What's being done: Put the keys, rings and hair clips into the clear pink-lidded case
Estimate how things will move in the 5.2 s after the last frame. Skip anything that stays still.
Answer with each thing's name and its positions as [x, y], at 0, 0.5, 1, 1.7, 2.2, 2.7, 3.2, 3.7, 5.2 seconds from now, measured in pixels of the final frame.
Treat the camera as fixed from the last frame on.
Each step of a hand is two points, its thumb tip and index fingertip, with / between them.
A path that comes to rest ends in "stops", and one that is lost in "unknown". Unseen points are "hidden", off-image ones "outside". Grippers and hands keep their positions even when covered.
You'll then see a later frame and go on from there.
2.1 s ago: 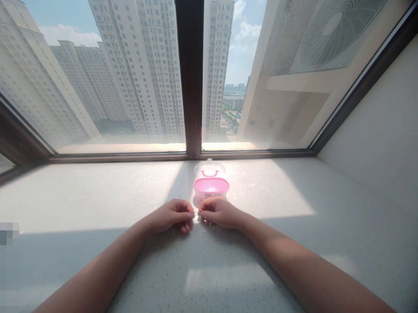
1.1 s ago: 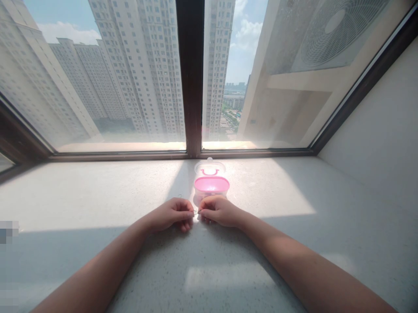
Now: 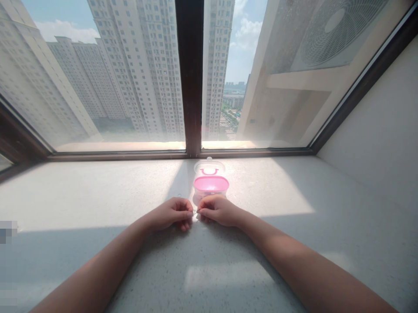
small metal ring: [195, 211] [197, 210] [200, 210] [198, 208] [197, 206] [198, 207] [198, 208] [221, 184] [224, 184]
left hand: [196, 215]/[192, 217] [201, 210]/[196, 215] [199, 216]/[199, 219] [195, 214]/[195, 216] [192, 209]/[194, 210] [195, 209]/[197, 209] [195, 211]/[199, 211] [190, 204]/[193, 203] [179, 193]/[181, 193]
right hand: [200, 213]/[201, 217] [201, 213]/[199, 217] [202, 213]/[202, 218] [202, 212]/[194, 213] [200, 210]/[196, 210] [197, 213]/[200, 210] [198, 214]/[200, 211] [222, 188]/[221, 190] [227, 185]/[225, 190]

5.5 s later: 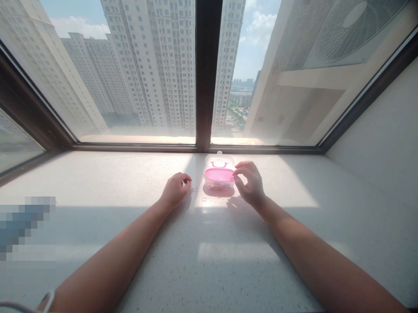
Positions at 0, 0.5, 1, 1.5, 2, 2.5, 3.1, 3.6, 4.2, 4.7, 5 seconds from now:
left hand: [188, 183]/[191, 183] [190, 186]/[192, 186] [197, 184]/[195, 185] [207, 197]/[206, 194] [209, 195]/[206, 199] [208, 195]/[205, 201] [206, 198]/[205, 200] stops
right hand: [237, 176]/[235, 178] [208, 202]/[203, 204] [210, 203]/[207, 205] [210, 200]/[206, 198] [208, 197]/[208, 202] [208, 196]/[209, 203] [208, 199]/[209, 204] stops

